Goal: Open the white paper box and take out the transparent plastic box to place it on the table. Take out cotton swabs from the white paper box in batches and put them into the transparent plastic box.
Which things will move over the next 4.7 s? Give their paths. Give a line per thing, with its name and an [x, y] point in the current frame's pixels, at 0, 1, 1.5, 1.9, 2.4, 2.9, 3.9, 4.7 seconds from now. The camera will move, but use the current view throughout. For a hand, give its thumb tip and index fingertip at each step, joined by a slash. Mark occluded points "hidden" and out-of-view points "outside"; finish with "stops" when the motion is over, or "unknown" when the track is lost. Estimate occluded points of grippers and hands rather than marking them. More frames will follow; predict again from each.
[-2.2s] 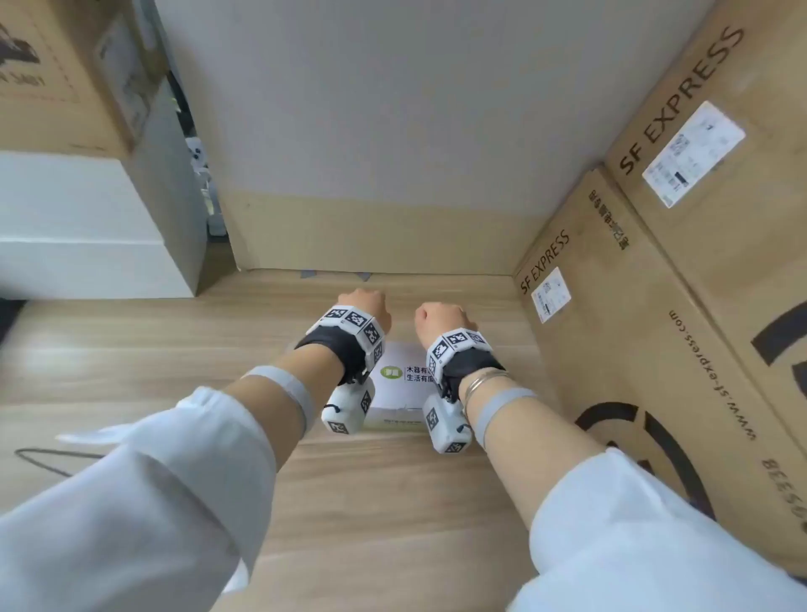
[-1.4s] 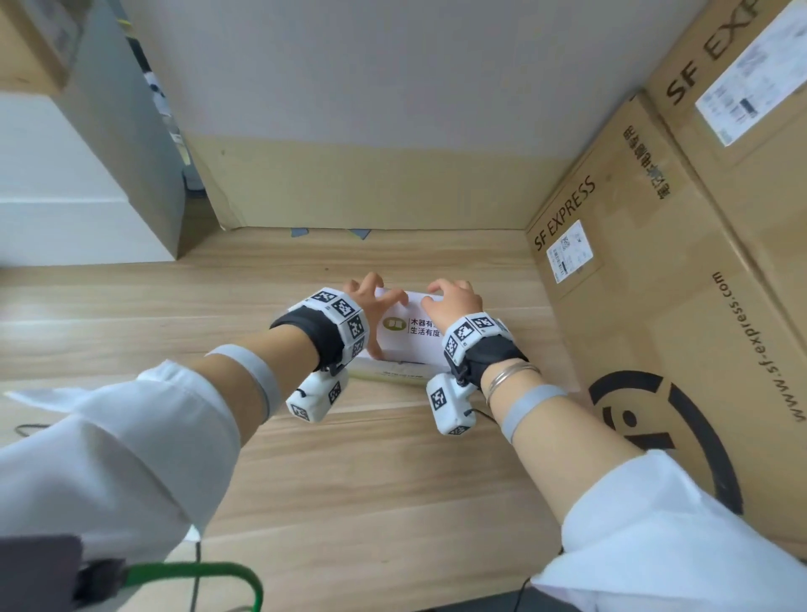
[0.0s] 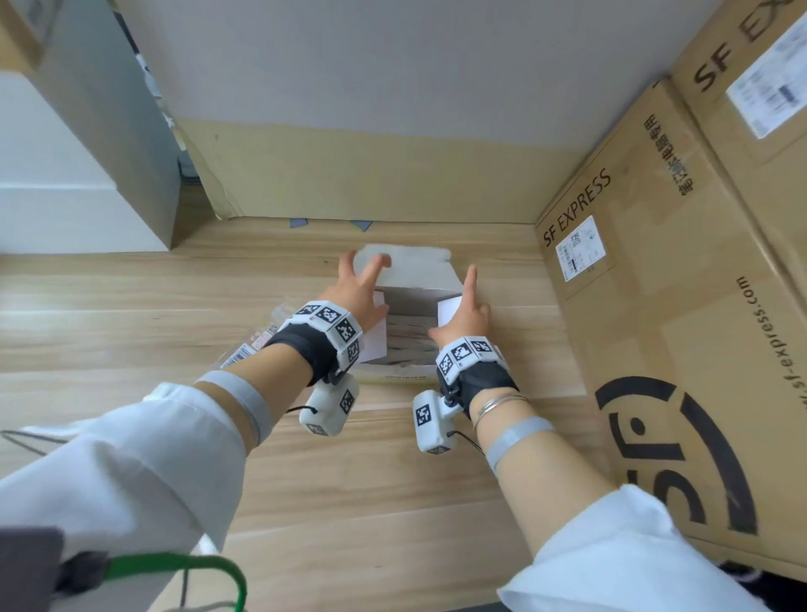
white paper box: [409, 326] [427, 326] [428, 321] [428, 321] [428, 321] [428, 321] [432, 323] [439, 331]
transparent plastic box: [262, 338] hidden hidden [278, 343] [260, 306] [279, 327] stops
left hand: [380, 304]/[387, 267] [352, 309]/[360, 307] [313, 290]/[322, 289] [266, 318]/[266, 315] [246, 246]/[254, 262] [267, 269]/[254, 280] [364, 320]/[363, 281] [364, 335]/[377, 298]
right hand: [432, 331]/[476, 266] [492, 321]/[489, 312] [405, 298]/[397, 299] [307, 327]/[318, 320] [301, 259]/[310, 263] [325, 288]/[319, 282] [432, 327]/[417, 319] [406, 368]/[405, 350]

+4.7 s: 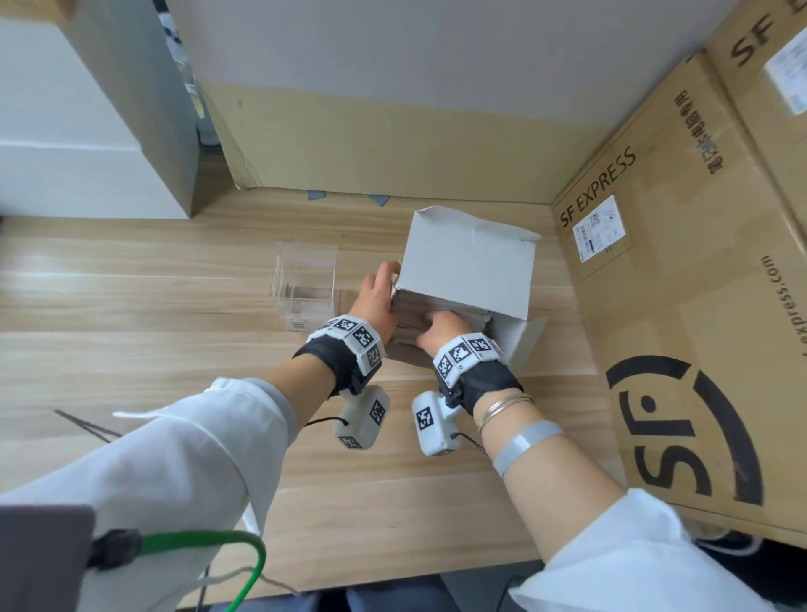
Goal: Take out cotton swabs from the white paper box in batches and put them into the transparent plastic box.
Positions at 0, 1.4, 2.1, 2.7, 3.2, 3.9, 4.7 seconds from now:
white paper box: [459, 303] [457, 297] [441, 299] [441, 299] [441, 299] [441, 299] [450, 305]
bunch of wrapped cotton swabs: hidden [418, 302] [397, 222] [323, 240] [320, 290] stops
left hand: [385, 305]/[398, 269] [378, 306]/[386, 253] [328, 229]/[338, 208] [286, 257]/[306, 248] [290, 251]/[312, 241] [390, 281]/[400, 256] [383, 310]/[379, 266]
right hand: [424, 340]/[422, 323] [430, 320]/[424, 317] [376, 203]/[385, 228] [296, 224]/[302, 234] [350, 238]/[346, 239] [391, 311]/[393, 319] [430, 325]/[428, 308]

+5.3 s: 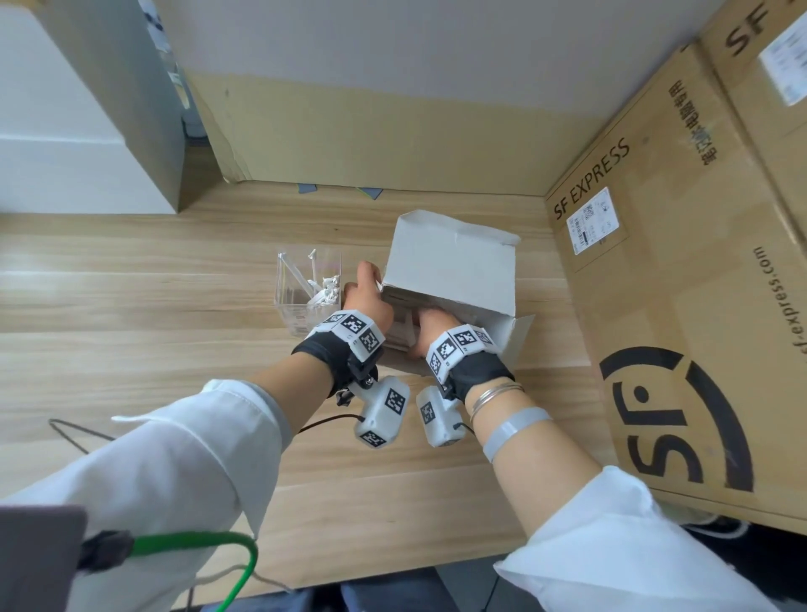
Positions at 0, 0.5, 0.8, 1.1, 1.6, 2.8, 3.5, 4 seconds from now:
bunch of wrapped cotton swabs: hidden hidden hidden [413, 313] [415, 266] [322, 254] [321, 279] hidden
left hand: [371, 307]/[378, 282] [370, 308]/[377, 284] [370, 308]/[379, 283] [379, 307]/[374, 280] [377, 275]/[381, 244] [281, 248]/[298, 247] [289, 254]/[297, 239] [385, 269]/[388, 230]
right hand: [411, 340]/[414, 325] [410, 354]/[415, 346] [407, 359]/[412, 345] [419, 336]/[417, 329] [387, 265]/[396, 272] [276, 271]/[295, 262] [317, 247]/[311, 257] [396, 263]/[387, 278]

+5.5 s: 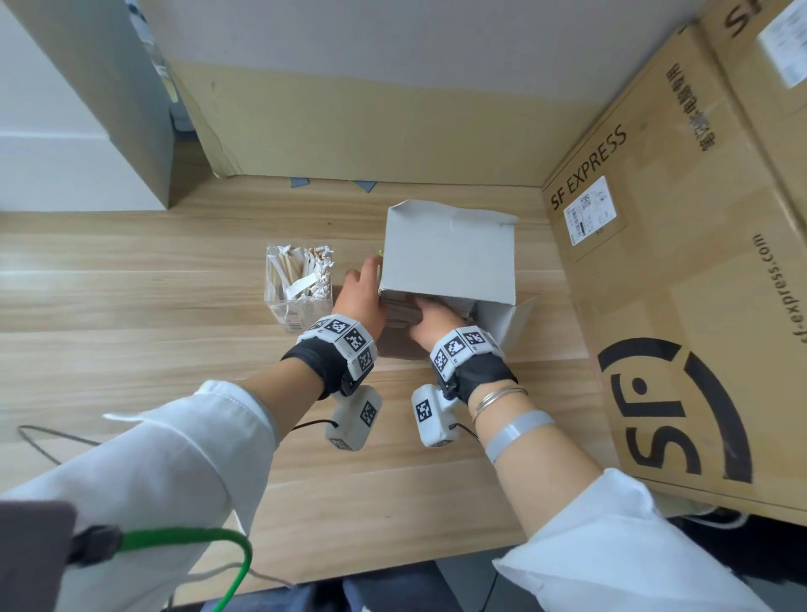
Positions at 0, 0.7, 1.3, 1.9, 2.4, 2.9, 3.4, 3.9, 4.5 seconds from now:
white paper box: [449, 288] [451, 290] [450, 291] [449, 279] [438, 295] [429, 301] stops
bunch of wrapped cotton swabs: hidden hidden hidden [409, 306] [442, 270] [448, 246] [462, 268] [437, 257] [365, 201]
left hand: [377, 297]/[378, 255] [372, 303]/[381, 257] [374, 299]/[380, 256] [377, 289]/[373, 256] [374, 288]/[374, 270] [389, 302]/[409, 281] [421, 281]/[427, 279] [354, 255]/[378, 226] [318, 287]/[298, 239]
right hand: [411, 329]/[404, 302] [414, 342]/[413, 311] [418, 339]/[416, 322] [410, 324]/[407, 314] [411, 254]/[415, 274] [418, 221]/[425, 239] [432, 267]/[426, 271] [409, 255]/[416, 266] [331, 169]/[345, 199]

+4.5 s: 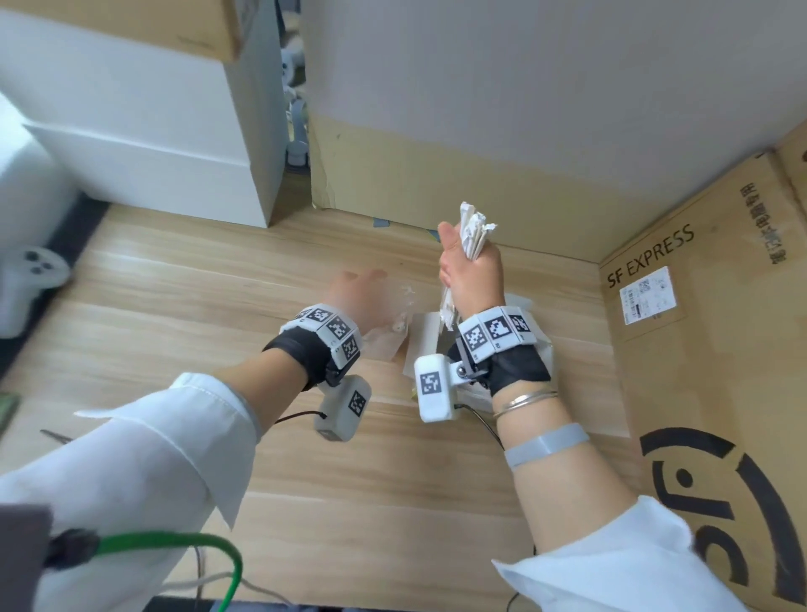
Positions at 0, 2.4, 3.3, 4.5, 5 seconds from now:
white paper box: [484, 348] [499, 359] [514, 336] [517, 336] [498, 349]
bunch of wrapped cotton swabs: hidden hidden hidden [476, 345] [507, 311]
left hand: [396, 321]/[384, 275] [453, 367]/[444, 351] [438, 337]/[454, 306] [444, 334]/[448, 303] [448, 320]/[452, 287]
right hand: [441, 226]/[450, 253] [484, 350]/[473, 354] [470, 379]/[474, 341] [481, 361]/[478, 358] [480, 294]/[490, 323]

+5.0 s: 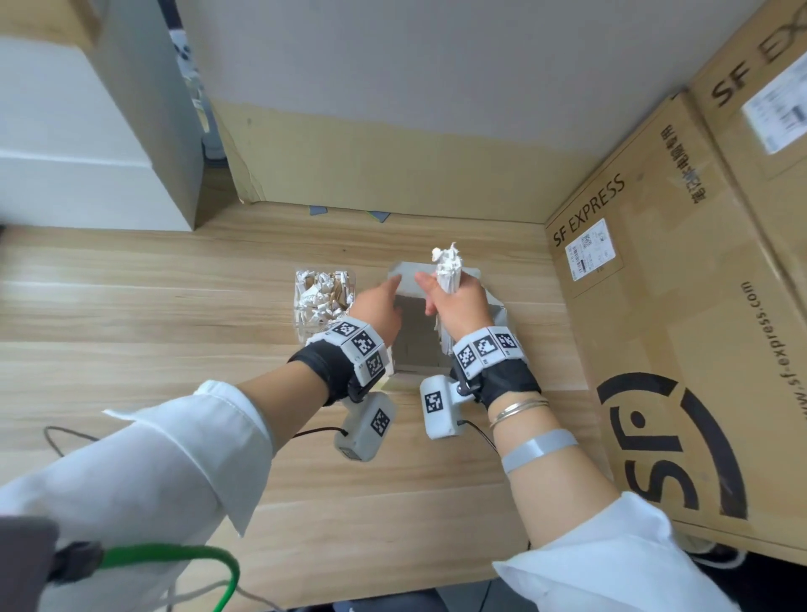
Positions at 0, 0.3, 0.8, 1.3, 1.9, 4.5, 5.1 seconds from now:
white paper box: [441, 326] [435, 324] [435, 324] [435, 324] [435, 324] [461, 314] [464, 310]
bunch of wrapped cotton swabs: [446, 285] [415, 251] [350, 246] [347, 274] [334, 288] hidden hidden
left hand: [392, 303]/[393, 269] [359, 295]/[355, 251] [314, 287]/[335, 262] [312, 287]/[334, 263] [313, 293]/[334, 263] [386, 342]/[391, 288] [390, 335]/[394, 286]
right hand: [418, 272]/[431, 300] [384, 227]/[400, 260] [313, 210]/[324, 246] [321, 283]/[336, 281] [322, 295]/[325, 273] [422, 351]/[427, 340] [428, 348]/[430, 333]

